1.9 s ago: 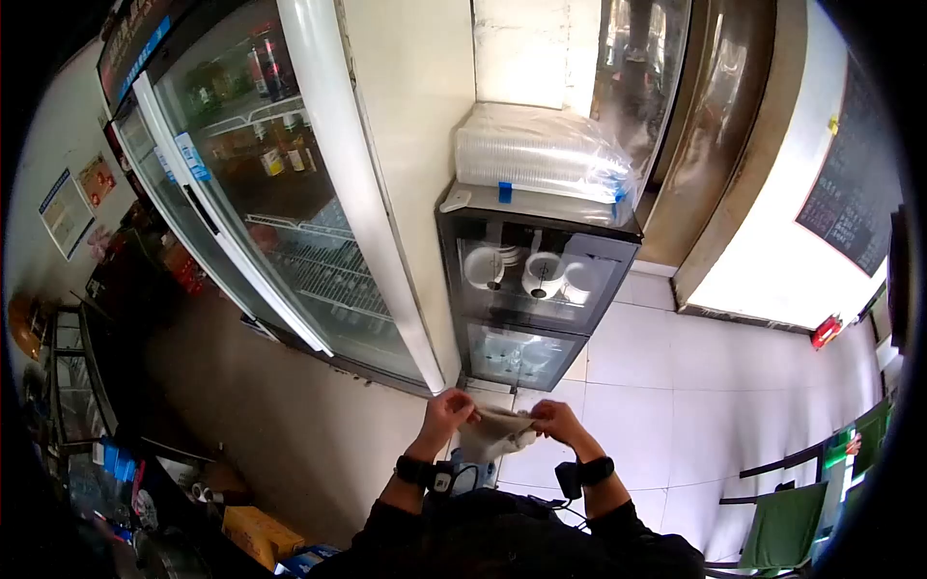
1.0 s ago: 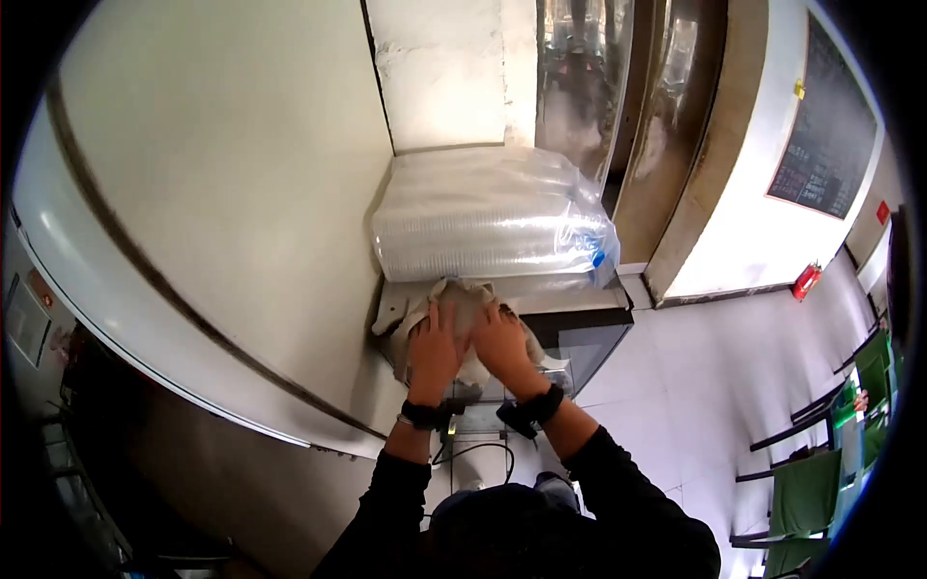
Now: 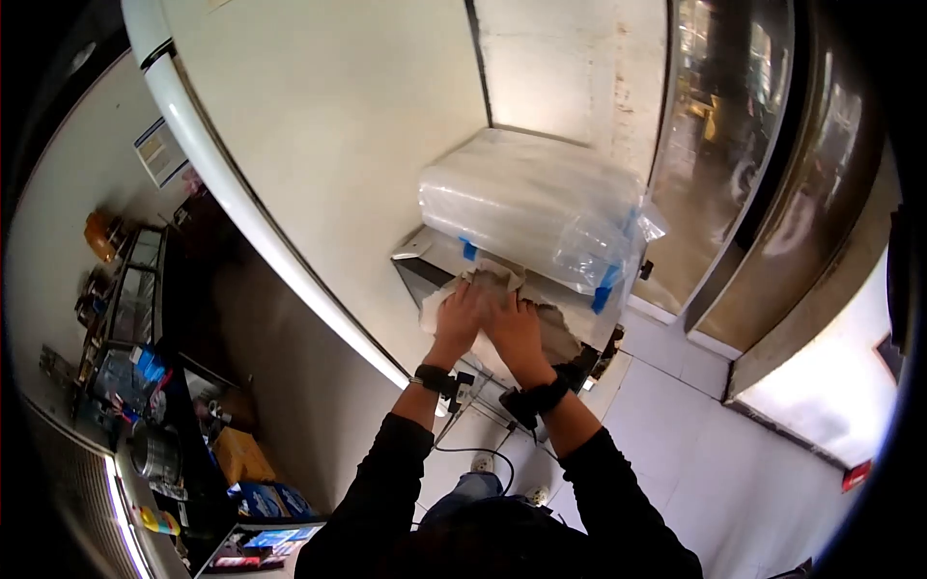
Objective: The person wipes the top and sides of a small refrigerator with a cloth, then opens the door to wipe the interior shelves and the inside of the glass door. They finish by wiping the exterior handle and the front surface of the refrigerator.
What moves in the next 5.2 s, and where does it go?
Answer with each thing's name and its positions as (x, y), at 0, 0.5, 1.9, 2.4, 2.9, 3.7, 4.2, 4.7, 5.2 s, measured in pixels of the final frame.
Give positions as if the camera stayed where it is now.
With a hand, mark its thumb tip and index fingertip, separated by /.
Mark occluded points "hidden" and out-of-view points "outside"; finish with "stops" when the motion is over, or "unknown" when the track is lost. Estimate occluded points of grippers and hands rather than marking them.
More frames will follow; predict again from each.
beige cleaning cloth: (495, 307) (475, 312) (487, 339) (570, 395) (602, 377) (581, 377) (581, 374) (570, 399) (567, 404)
left hand: (478, 314)/(480, 290) (468, 305)/(464, 281) (474, 337)/(476, 321) (560, 391)/(558, 369) (585, 401)/(573, 372) (570, 391)/(569, 372) (582, 391)/(568, 364) (563, 388)/(572, 377) (550, 389)/(557, 384)
right hand: (489, 321)/(492, 294) (490, 321)/(481, 296) (518, 369)/(500, 340) (571, 423)/(569, 401) (574, 394)/(604, 362) (566, 402)/(596, 367) (566, 403)/(596, 366) (566, 417)/(589, 378) (583, 396)/(599, 381)

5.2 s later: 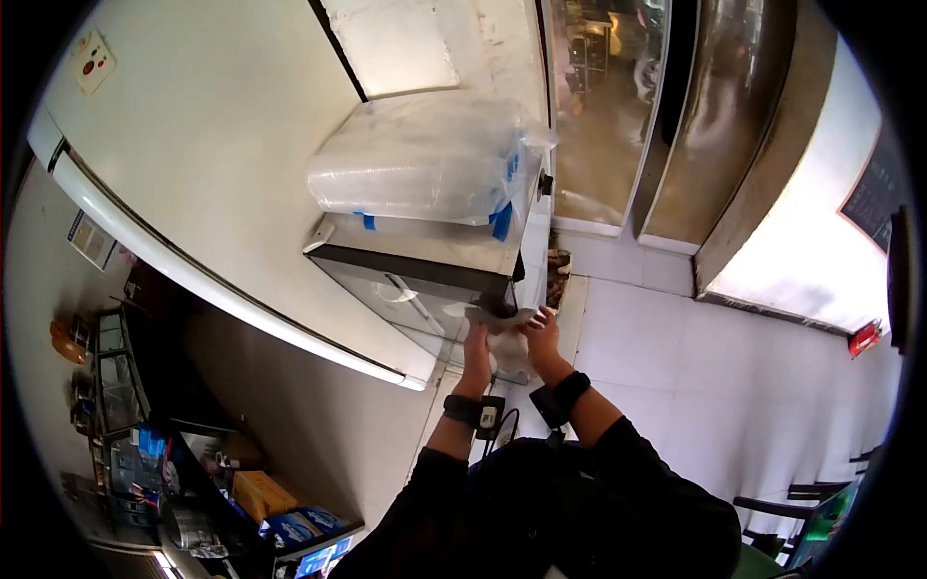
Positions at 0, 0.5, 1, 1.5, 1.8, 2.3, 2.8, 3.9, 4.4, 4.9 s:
beige cleaning cloth: (507, 339) (493, 326) (497, 326) (486, 319) (490, 334) (490, 325) (502, 322) (503, 329) (461, 315) (438, 293)
left hand: (482, 328)/(489, 321) (484, 334)/(472, 310) (482, 334)/(479, 322) (458, 318)/(452, 291) (466, 330)/(462, 311) (469, 330)/(468, 302) (479, 326)/(480, 309) (492, 341)/(496, 329) (450, 324)/(435, 295) (451, 295)/(436, 281)
right hand: (522, 326)/(536, 307) (517, 309)/(504, 307) (508, 331)/(507, 319) (519, 309)/(508, 303) (528, 308)/(510, 308) (504, 324)/(502, 313) (503, 320)/(494, 312) (523, 316)/(505, 314) (484, 341)/(488, 315) (464, 320)/(453, 298)

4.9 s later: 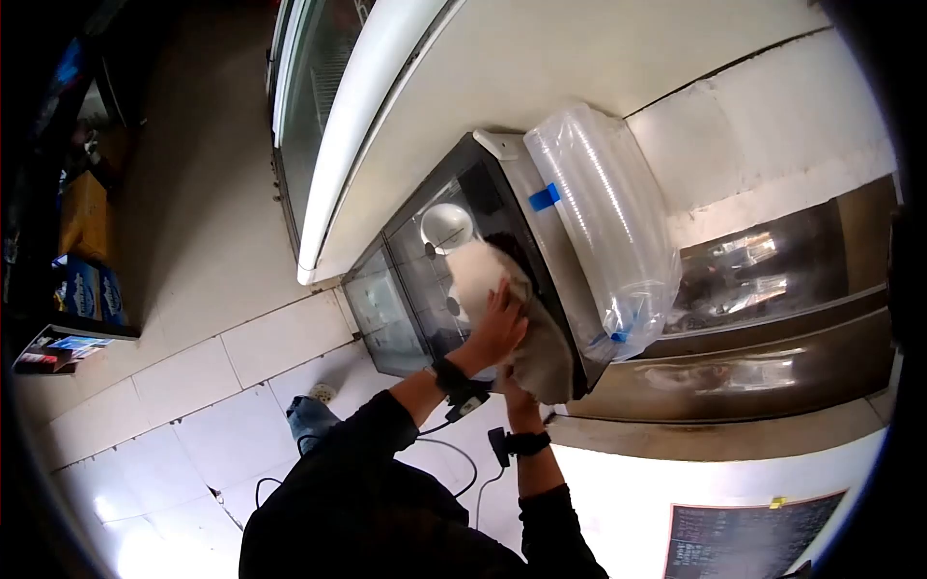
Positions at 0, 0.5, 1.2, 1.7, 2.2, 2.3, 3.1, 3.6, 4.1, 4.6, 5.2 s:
beige cleaning cloth: (514, 316) (487, 258) (436, 323) (457, 255) (491, 402) (506, 423) (574, 557) (618, 533) (625, 526) (637, 500) (544, 561)
left hand: (518, 328)/(519, 303) (490, 248)/(484, 229) (453, 323)/(457, 311) (460, 237)/(457, 225) (486, 373)/(500, 381) (502, 400)/(515, 405) (594, 538)/(589, 540) (628, 516)/(624, 520) (636, 509)/(632, 511) (634, 507)/(629, 506) (530, 576)/(530, 568)
right hand: (509, 357)/(531, 341) (493, 310)/(501, 297) (446, 358)/(447, 341) (463, 302)/(470, 277) (491, 404)/(491, 395) (507, 431)/(510, 423) (576, 565)/(571, 558) (620, 547)/(613, 544) (624, 535)/(619, 533) (640, 505)/(641, 497) (564, 538)/(557, 532)

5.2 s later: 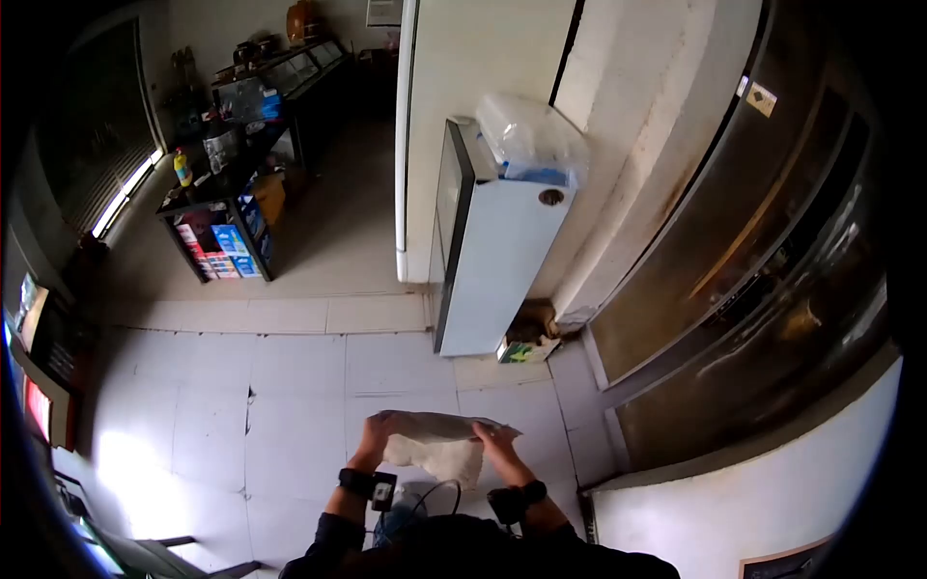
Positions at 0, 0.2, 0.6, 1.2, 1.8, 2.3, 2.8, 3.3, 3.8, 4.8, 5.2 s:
beige cleaning cloth: (437, 441) (427, 379) (474, 329) (520, 203) (509, 222) (503, 233) (505, 242) (508, 248) (512, 251) (482, 214) (471, 216)
left hand: (398, 419)/(407, 419) (373, 369)/(385, 369) (436, 311)/(441, 312) (497, 211)/(501, 214) (486, 217)/(486, 218) (481, 225)/(481, 227) (489, 226)/(488, 225) (485, 233)/(485, 232) (482, 235)/(482, 233) (475, 232)/(476, 229) (458, 236)/(458, 234)
right hand: (482, 425)/(482, 425) (459, 373)/(461, 374) (510, 328)/(508, 336) (532, 211)/(530, 200) (517, 220)/(511, 218) (517, 232)/(517, 233) (518, 242)/(518, 242) (533, 244)/(531, 244) (536, 246)/(535, 252) (490, 212)/(484, 206) (477, 223)/(471, 219)

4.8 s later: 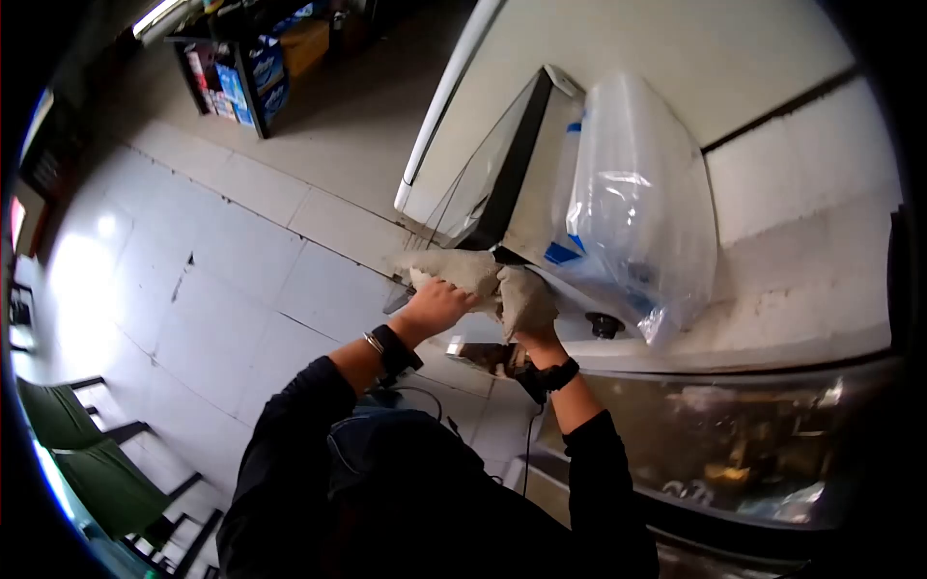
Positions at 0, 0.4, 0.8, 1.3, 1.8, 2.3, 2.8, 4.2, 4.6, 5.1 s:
beige cleaning cloth: (490, 285) (474, 272) (470, 281) (477, 267) (492, 307) (499, 305) (502, 296) (493, 271) (501, 278) (495, 287)
left hand: (461, 306)/(467, 299) (438, 286)/(441, 281) (438, 296)/(450, 288) (450, 291)/(448, 289) (460, 333)/(475, 318) (468, 314)/(476, 307) (472, 312)/(476, 307) (468, 295)/(474, 286) (470, 301)/(478, 291) (459, 302)/(466, 293)
right hand: (503, 297)/(500, 279) (473, 297)/(469, 282) (469, 295)/(468, 280) (488, 278)/(487, 264) (502, 323)/(503, 293) (513, 320)/(514, 299) (515, 317)/(517, 292) (502, 291)/(498, 268) (501, 298)/(505, 270) (497, 305)/(504, 277)

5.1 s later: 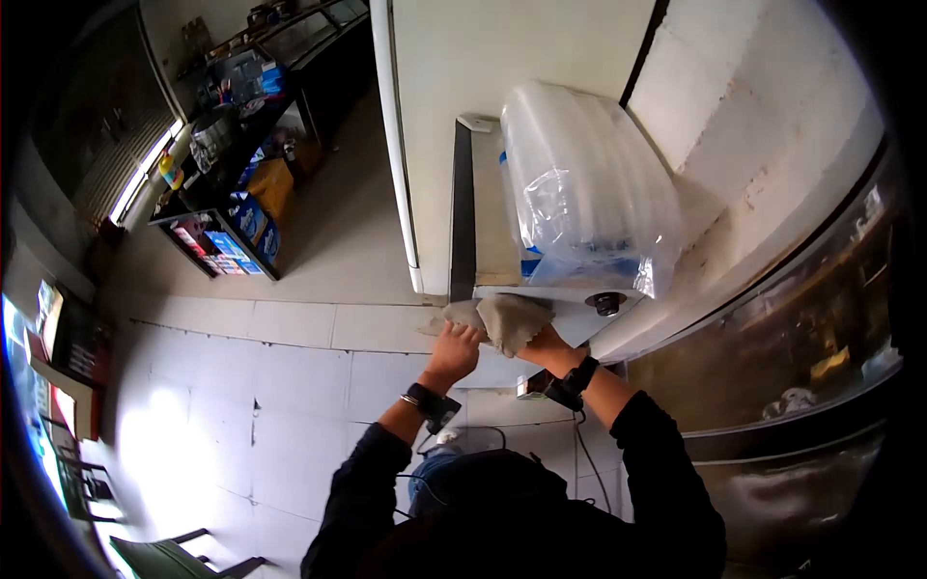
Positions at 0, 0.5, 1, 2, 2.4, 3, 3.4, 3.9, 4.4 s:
beige cleaning cloth: (495, 320) (488, 317) (483, 313) (481, 331) (475, 332) (479, 331) (484, 331) (495, 334) (502, 339)
left hand: (475, 344)/(477, 335) (477, 345)/(479, 332) (475, 342)/(475, 322) (480, 356)/(474, 324) (479, 356)/(473, 323) (479, 356)/(475, 322) (480, 355)/(475, 323) (484, 354)/(474, 324) (491, 358)/(484, 332)
right hand: (501, 333)/(496, 309) (490, 328)/(487, 301) (491, 322)/(483, 299) (494, 307)/(498, 308) (489, 306)/(500, 307) (490, 301)/(497, 305) (486, 300)/(500, 308) (486, 303)/(504, 311) (505, 302)/(514, 313)

